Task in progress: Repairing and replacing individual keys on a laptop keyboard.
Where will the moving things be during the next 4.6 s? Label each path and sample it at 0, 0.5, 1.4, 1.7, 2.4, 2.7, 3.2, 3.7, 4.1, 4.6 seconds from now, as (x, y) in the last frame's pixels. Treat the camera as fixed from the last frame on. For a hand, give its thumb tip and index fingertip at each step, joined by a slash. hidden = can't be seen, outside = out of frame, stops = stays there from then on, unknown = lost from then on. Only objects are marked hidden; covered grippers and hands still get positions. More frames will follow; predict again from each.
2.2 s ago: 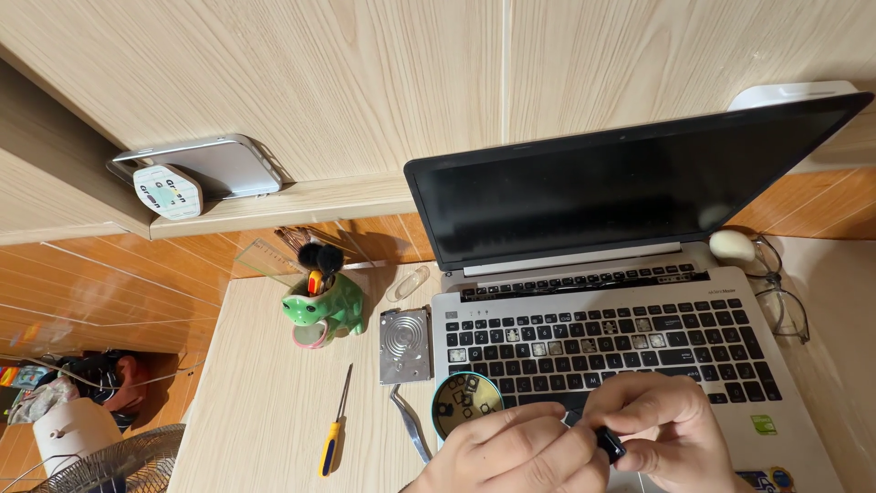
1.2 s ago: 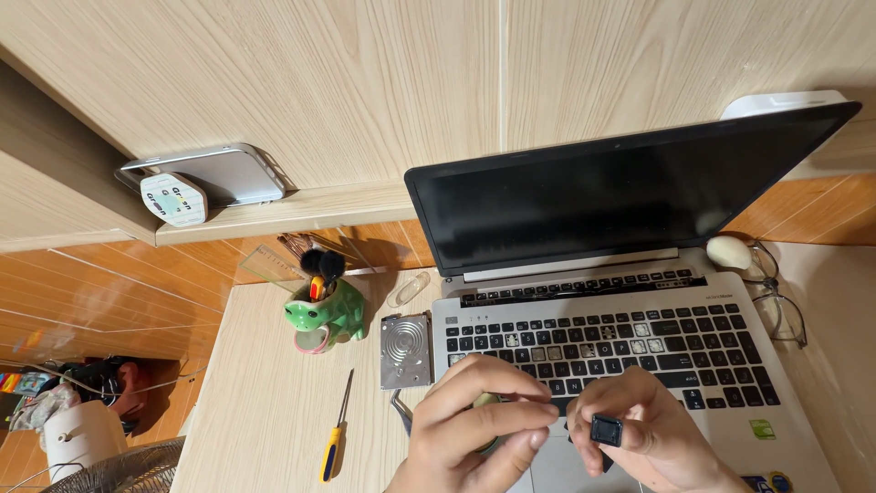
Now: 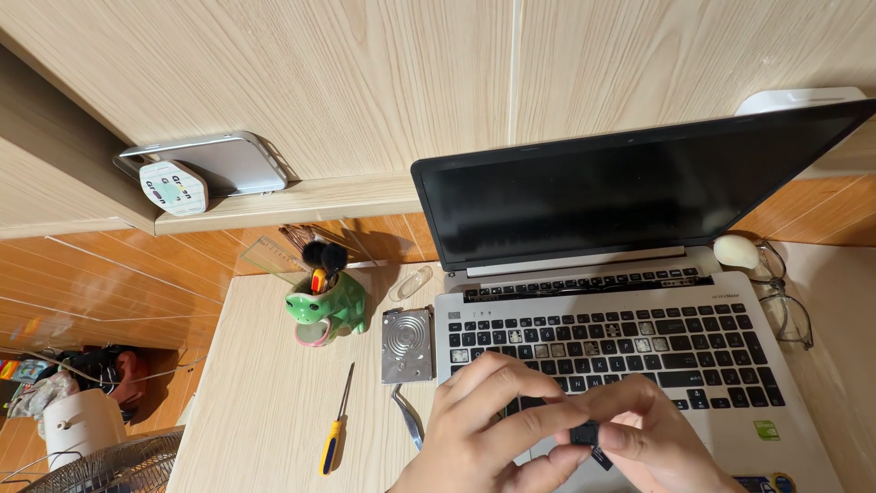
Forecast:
black keycap: (584, 433) (584, 420) (587, 420) (607, 406) (612, 397) (616, 397) (623, 390) (649, 422) (658, 425) (639, 443)
small plastic key hinge clip: hidden hidden hidden hidden hidden hidden hidden (571, 407) (572, 413) (596, 456)
left hand: (588, 451)/(578, 415) (581, 433)/(578, 397) (579, 441)/(580, 402) (486, 411)/(475, 362) (457, 424)/(454, 422) (457, 417)/(455, 410) (470, 424)/(483, 410) (543, 402)/(532, 390) (561, 421)/(555, 396) (583, 467)/(579, 444)
right hand: (609, 436)/(587, 423) (600, 424)/(598, 417) (616, 418)/(584, 414) (632, 402)/(595, 416) (642, 392)/(601, 409) (646, 390)/(604, 410) (657, 387)/(609, 400) (685, 426)/(632, 421) (692, 431)/(634, 426) (673, 447)/(618, 453)

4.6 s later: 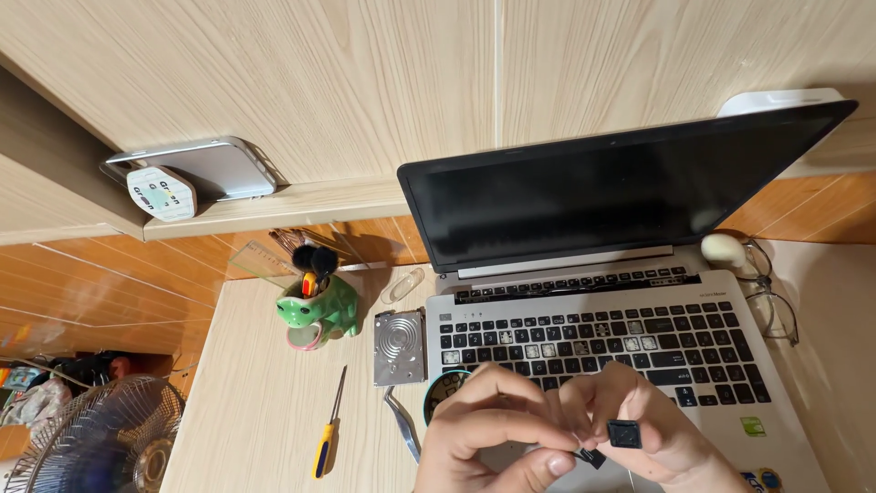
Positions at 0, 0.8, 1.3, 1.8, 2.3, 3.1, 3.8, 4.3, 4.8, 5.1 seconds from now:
black keycap: (624, 434) (606, 369) (605, 364) (621, 387) (602, 414) (585, 409) (581, 378) (586, 380) (589, 386) (593, 393)
small plastic key hinge clip: (579, 446) hidden hidden hidden (582, 432) (579, 408) (573, 382) (580, 384) (583, 391) (579, 396)
left hand: (567, 457)/(563, 435) outside/(542, 484) outside/(525, 486) (532, 478)/(533, 463) (567, 435)/(573, 414) (576, 414)/(579, 406) (566, 378)/(569, 370) (569, 394)/(568, 381) (572, 398)/(566, 385) (575, 401)/(574, 389)
right hand: (656, 437)/(605, 445) (636, 369)/(590, 378) (633, 364)/(589, 372) (650, 385)/(607, 402) (629, 408)/(592, 426) (612, 404)/(570, 409) (595, 384)/(587, 377) (599, 389)/(596, 385) (600, 397)/(597, 393) (601, 402)/(599, 399)

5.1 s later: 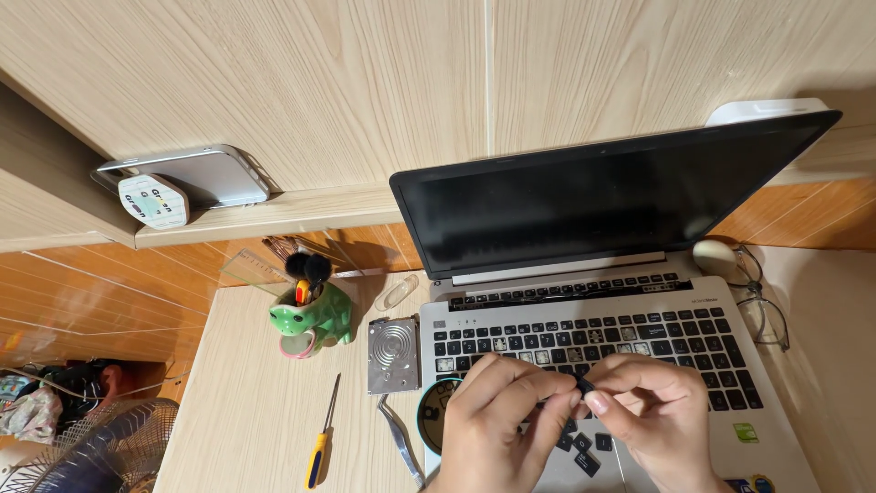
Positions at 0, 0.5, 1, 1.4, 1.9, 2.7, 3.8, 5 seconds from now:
black keycap: (584, 386) (585, 388) (573, 400) (566, 409) (558, 407) (562, 392) (580, 396) (607, 442)
small plastic key hinge clip: (570, 389) (563, 398) (555, 407) hidden hidden hidden hidden (597, 441)
left hand: (566, 394)/(565, 383) (558, 403)/(546, 393) (542, 408)/(551, 392) (544, 418)/(518, 420) (541, 417)/(513, 430) (555, 392)/(543, 338) (585, 410)/(562, 404) (570, 475)/(605, 456)
right hand: (593, 395)/(591, 393) (601, 394)/(597, 396) (593, 404)/(588, 410) (587, 415)/(587, 413) (578, 416)/(576, 407) (577, 396)/(575, 396) (596, 422)/(579, 384) (633, 459)/(588, 436)

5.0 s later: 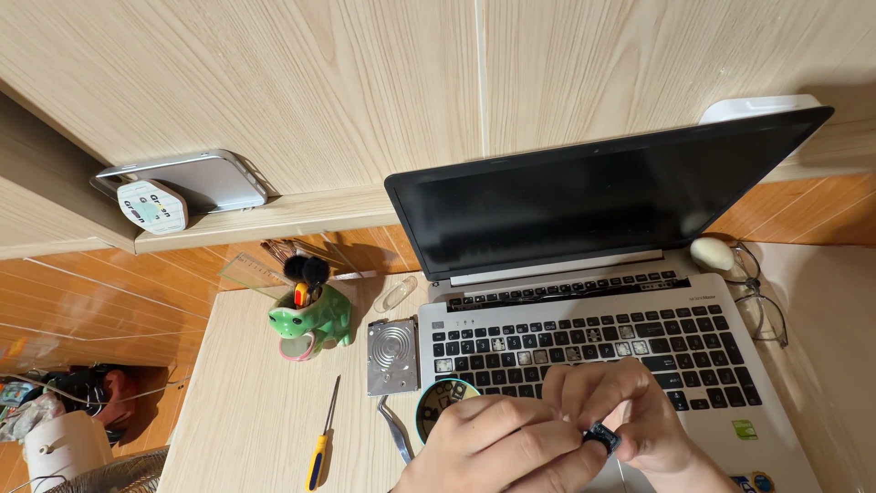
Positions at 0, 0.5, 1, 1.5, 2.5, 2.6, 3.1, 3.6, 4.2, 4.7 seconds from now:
black keycap: (602, 437) (599, 430) (608, 416) (604, 428) (599, 428) (597, 428) (599, 438) (592, 421) (590, 419) (582, 417)
left hand: (565, 469)/(598, 449) (569, 465)/(581, 452) (553, 440)/(584, 461) (557, 443)/(595, 443) (556, 437)/(588, 435) (558, 433)/(587, 433) (563, 436)/(595, 445) (562, 444)/(582, 427) (575, 460)/(572, 431) (567, 454)/(578, 432)
right hand: (628, 454)/(585, 433) (622, 443)/(582, 416) (636, 416)/(595, 403) (630, 440)/(592, 414) (620, 445)/(596, 410) (619, 445)/(595, 410) (627, 459)/(599, 421) (611, 439)/(590, 410) (612, 424)/(589, 396) (602, 430)/(578, 401)

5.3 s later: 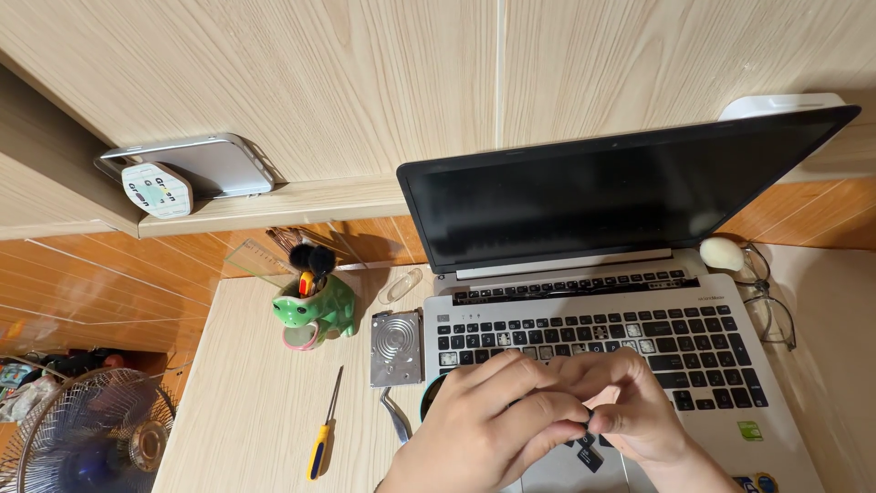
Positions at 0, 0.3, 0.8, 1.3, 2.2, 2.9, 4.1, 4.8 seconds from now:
black keycap: (589, 416) (581, 414) (570, 406) (568, 395) (561, 378) (583, 390) (621, 431) (605, 430)
left hand: (583, 437)/(575, 412) (574, 435)/(566, 411) (562, 425)/(554, 398) (564, 417)/(556, 385) (553, 400)/(546, 378) (570, 412)/(563, 385) (585, 453)/(584, 433) (598, 442)/(604, 430)
right hand: (598, 423)/(574, 401) (594, 421)/(565, 401) (584, 411)/(555, 398) (586, 397)/(565, 379) (579, 376)/(550, 367) (606, 386)/(580, 371) (645, 458)/(623, 420) (631, 461)/(614, 420)

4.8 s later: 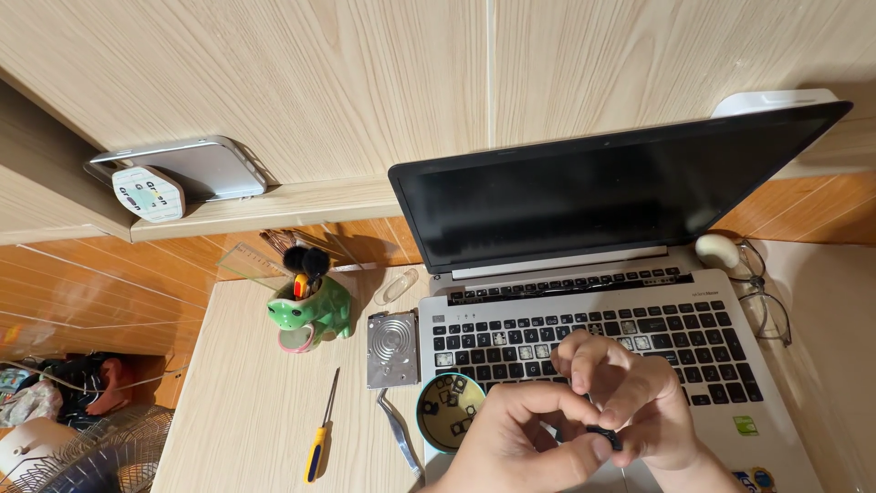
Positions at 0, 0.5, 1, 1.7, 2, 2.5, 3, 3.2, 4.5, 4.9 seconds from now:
black keycap: (605, 437) (618, 428) (619, 412) (612, 384) (626, 351) (585, 385) (562, 404) (560, 408) (570, 350) (558, 354)
left hand: (598, 450)/(604, 438) (600, 443)/(611, 420) (571, 409)/(594, 406) (548, 396)/(565, 386) (503, 386)/(512, 373) (544, 396)/(552, 392) (549, 414)/(560, 414) (547, 414)/(557, 419) (525, 350)/(521, 348) (518, 347)/(524, 333)
right hand: (631, 468)/(614, 427) (642, 454)/(627, 421) (636, 445)/(629, 408) (622, 408)/(617, 373) (646, 366)/(627, 338) (590, 397)/(590, 368) (559, 414)/(578, 391) (554, 422)/(575, 399) (573, 371)/(565, 357) (562, 385)/(545, 363)

